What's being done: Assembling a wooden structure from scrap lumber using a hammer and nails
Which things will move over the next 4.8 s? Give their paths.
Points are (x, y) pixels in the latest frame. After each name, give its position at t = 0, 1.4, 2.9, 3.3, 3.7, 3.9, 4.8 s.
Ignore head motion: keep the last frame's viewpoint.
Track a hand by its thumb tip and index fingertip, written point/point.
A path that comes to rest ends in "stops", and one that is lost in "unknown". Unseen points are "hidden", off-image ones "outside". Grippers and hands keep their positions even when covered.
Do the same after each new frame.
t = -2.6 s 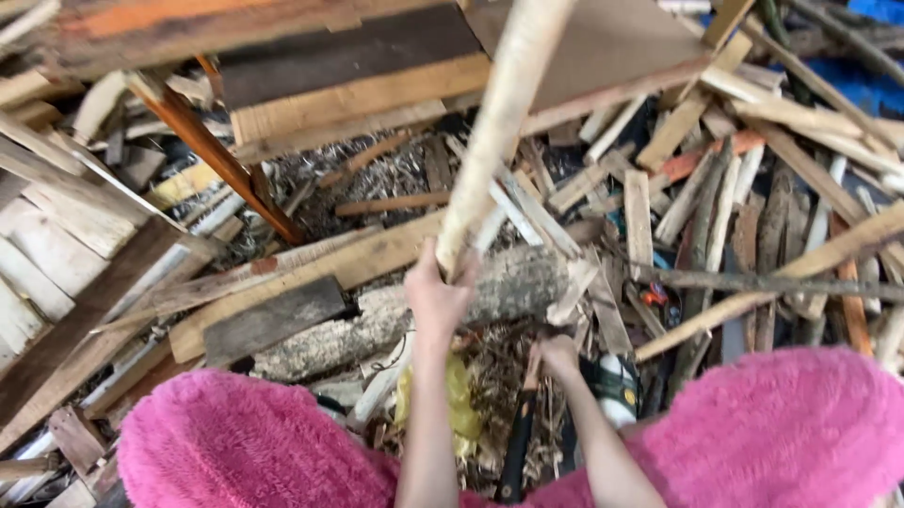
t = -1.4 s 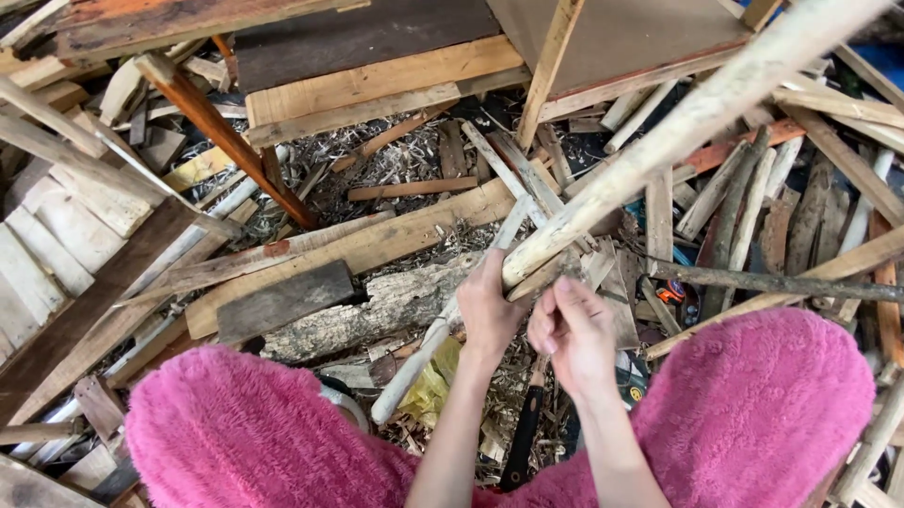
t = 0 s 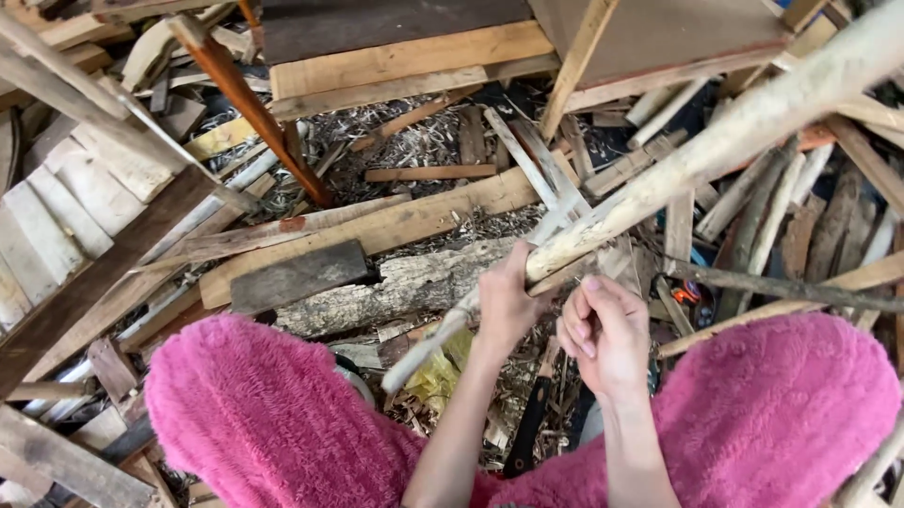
H-shaped wooden frame of two pale poles and a crossbar: (554, 275) (522, 276) (518, 278) (490, 286) (472, 277) (472, 274) (481, 299)
left hand: (559, 282)/(540, 258) (538, 272)/(516, 255) (540, 284)/(527, 273) (526, 244)/(496, 237) (502, 239)/(469, 223) (507, 251)/(478, 232) (485, 319)/(471, 318)
right hand: (590, 283)/(586, 315) (551, 285)/(554, 318) (523, 289)/(506, 319) (521, 300)/(551, 245) (479, 338)/(493, 283) (498, 337)/(506, 282) (509, 317)/(487, 276)

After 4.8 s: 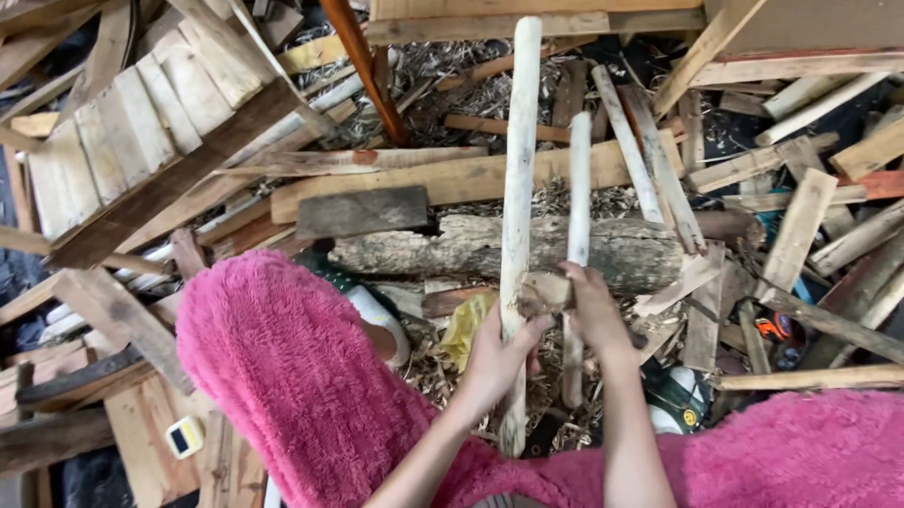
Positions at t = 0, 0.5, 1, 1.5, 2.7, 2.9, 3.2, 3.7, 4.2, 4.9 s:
H-shaped wooden frame of two pale poles and a crossbar: (545, 292) (544, 338) (550, 336) (553, 337) (545, 347) (543, 334) (513, 331) (524, 337) (512, 337) (530, 289)
left hand: (547, 320)/(530, 312) (509, 362)/(551, 356) (521, 348)/(556, 365) (522, 357)/(539, 345) (536, 365)/(542, 359) (524, 357)/(543, 365) (468, 337)/(503, 371) (461, 332)/(492, 395) (464, 338)/(498, 395) (489, 299)/(489, 307)
right hand: (570, 316)/(556, 266) (552, 359)/(538, 384) (578, 348)/(567, 378) (580, 352)/(578, 380) (570, 349)/(588, 391) (552, 348)/(557, 372) (535, 326)/(534, 310) (486, 344)/(488, 306) (495, 348)/(493, 311) (520, 266)/(526, 250)

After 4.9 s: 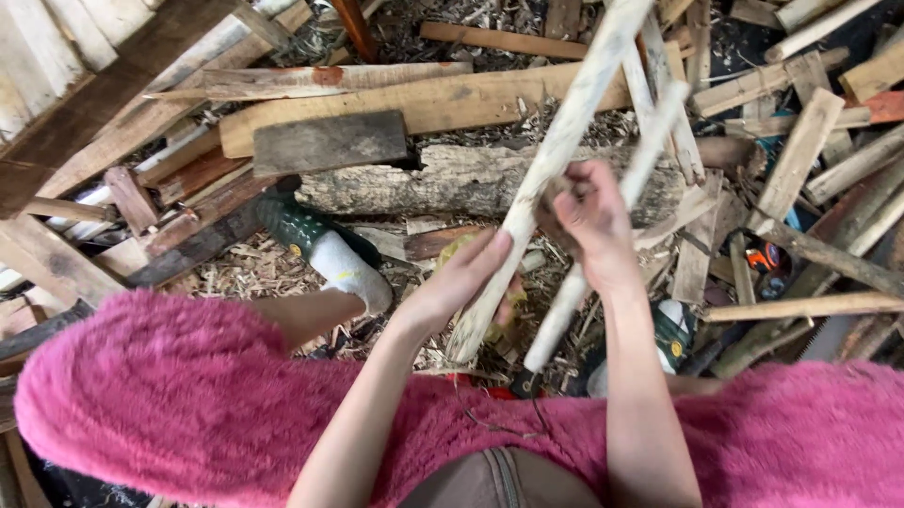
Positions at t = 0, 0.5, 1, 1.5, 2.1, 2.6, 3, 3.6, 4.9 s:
H-shaped wooden frame of two pale poles and a crossbar: (559, 219) (556, 243) (559, 270) (591, 239) (581, 267) (577, 263) (575, 262) (573, 265) (580, 279)
claw hammer with black grip: (626, 284) (626, 284) (626, 284) (626, 284) (626, 284) (598, 297) (708, 281) (631, 182) (577, 261)
left hand: (514, 231)/(504, 239) (502, 243)/(489, 225) (494, 209)/(488, 190) (547, 181)/(552, 158) (547, 194)/(552, 172) (525, 176)/(539, 160) (507, 196)/(515, 177) (514, 204)/(520, 184) (530, 204)/(535, 164)
right hand: (554, 192)/(556, 173) (532, 177)/(555, 182) (535, 171)/(561, 199) (598, 149)/(595, 167) (630, 252)/(637, 270) (604, 300)/(606, 305) (732, 289)/(732, 285) (705, 181)/(705, 180) (726, 271)/(710, 279)

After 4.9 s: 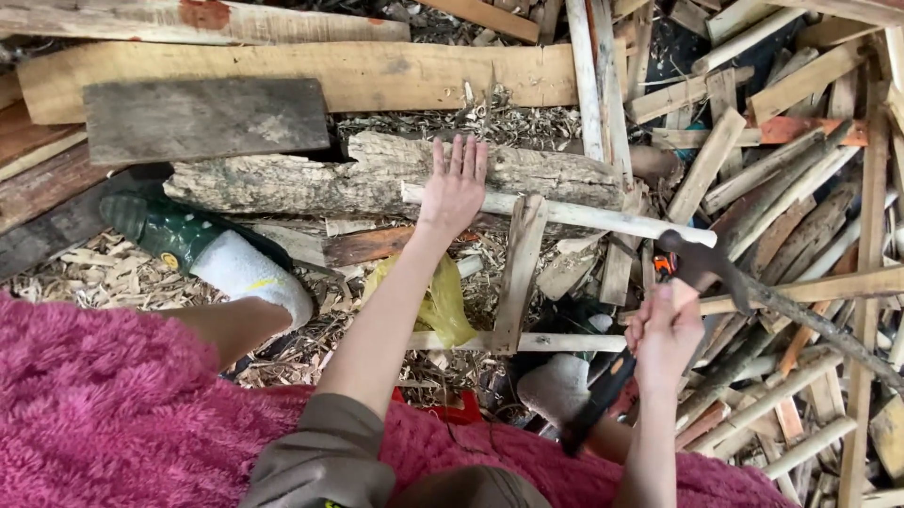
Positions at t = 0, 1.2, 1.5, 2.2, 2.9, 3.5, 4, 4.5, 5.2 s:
claw hammer with black grip: (654, 325) (537, 281) (529, 276) (541, 279) (542, 289) (544, 276) (552, 263) (553, 273) (548, 281)
left hand: (470, 187)/(480, 142) (485, 228)/(482, 141) (489, 228)/(485, 139) (487, 224)/(483, 138) (498, 223)/(487, 139) (494, 209)/(489, 138) (470, 188)/(486, 133) (519, 222)/(501, 128) (493, 158)/(483, 167)
right hand: (675, 285)/(658, 290) (551, 263)/(552, 253) (548, 259)/(556, 234) (557, 270)/(557, 265) (550, 288)/(550, 285) (546, 274)/(548, 295) (567, 263)/(573, 252) (565, 267)/(567, 262) (555, 277)/(551, 271)

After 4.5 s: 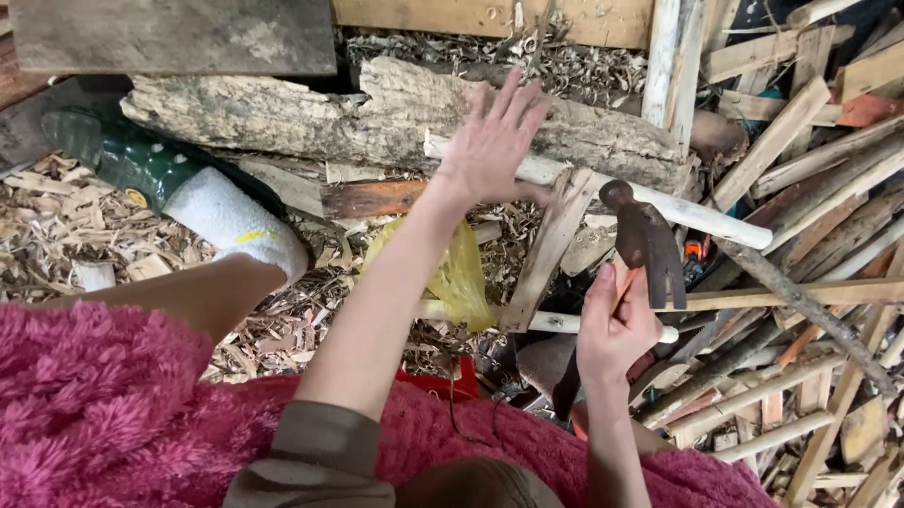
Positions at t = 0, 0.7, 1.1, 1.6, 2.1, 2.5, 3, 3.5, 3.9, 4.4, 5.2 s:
H-shaped wooden frame of two pale poles and a crossbar: (548, 250) (546, 260) (547, 261) (548, 252) (539, 257) (544, 256) (546, 254) (545, 268) (556, 264) (568, 273) (862, 140)
claw hammer with black grip: (619, 289) (602, 291) (611, 285) (634, 313) (591, 275) (606, 276) (616, 301) (596, 269) (768, 361) (687, 361) hidden
left hand: (552, 204)/(550, 90) (538, 127)/(522, 134) (529, 127)/(514, 142) (531, 113)/(522, 127) (517, 119)/(511, 129) (514, 130)/(509, 135) (511, 126)/(507, 132) (511, 142)/(507, 147) (543, 175)/(513, 152) (541, 218)/(539, 170) (692, 178)/(671, 166)
right hand: (610, 270)/(611, 263) (589, 274)/(585, 267) (588, 269)/(595, 252) (621, 291)/(605, 312) (575, 265)/(594, 238) (583, 262)/(591, 256) (592, 281)/(601, 270) (575, 263)/(575, 258) (810, 318)/(791, 321) (705, 342)/(728, 344) (801, 265)/(827, 233)

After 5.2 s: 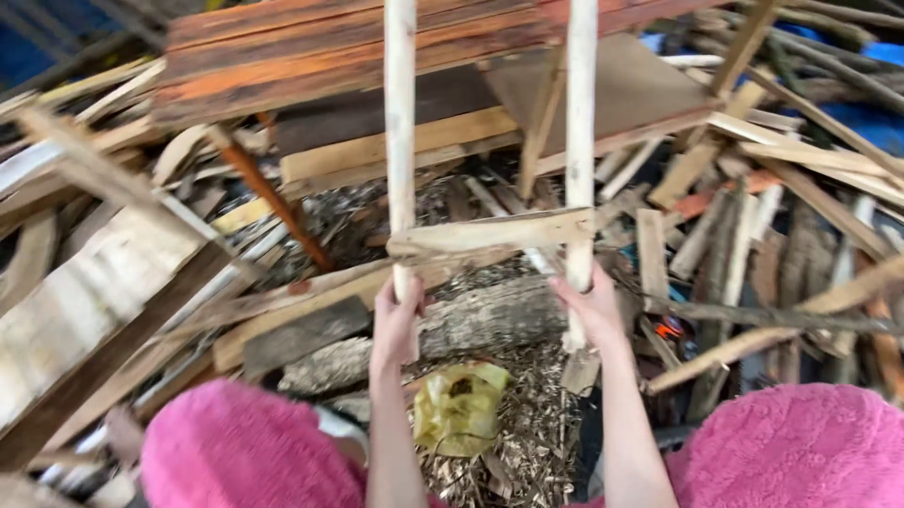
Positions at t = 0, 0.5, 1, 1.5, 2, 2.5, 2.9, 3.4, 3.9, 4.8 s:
H-shaped wooden frame of two pale poles and a crossbar: (490, 233) (490, 233) (511, 228) (495, 233) (494, 232) (483, 226) (484, 233) (480, 266) (510, 231) (492, 234)
left hand: (423, 278)/(423, 279) (417, 275)/(421, 281) (394, 275)/(447, 287) (436, 288)/(431, 303) (438, 288)/(435, 300) (426, 284)/(419, 299) (410, 275)/(425, 294) (356, 283)/(409, 280) (420, 282)/(439, 284) (434, 297)/(429, 301)
right hand: (548, 280)/(575, 260) (557, 270)/(567, 269) (572, 271)/(581, 271) (563, 272)/(573, 277) (564, 277)/(569, 280) (554, 282)/(560, 282) (553, 282)/(562, 284) (547, 288)/(560, 283) (557, 286)/(573, 287) (550, 298)/(556, 297)

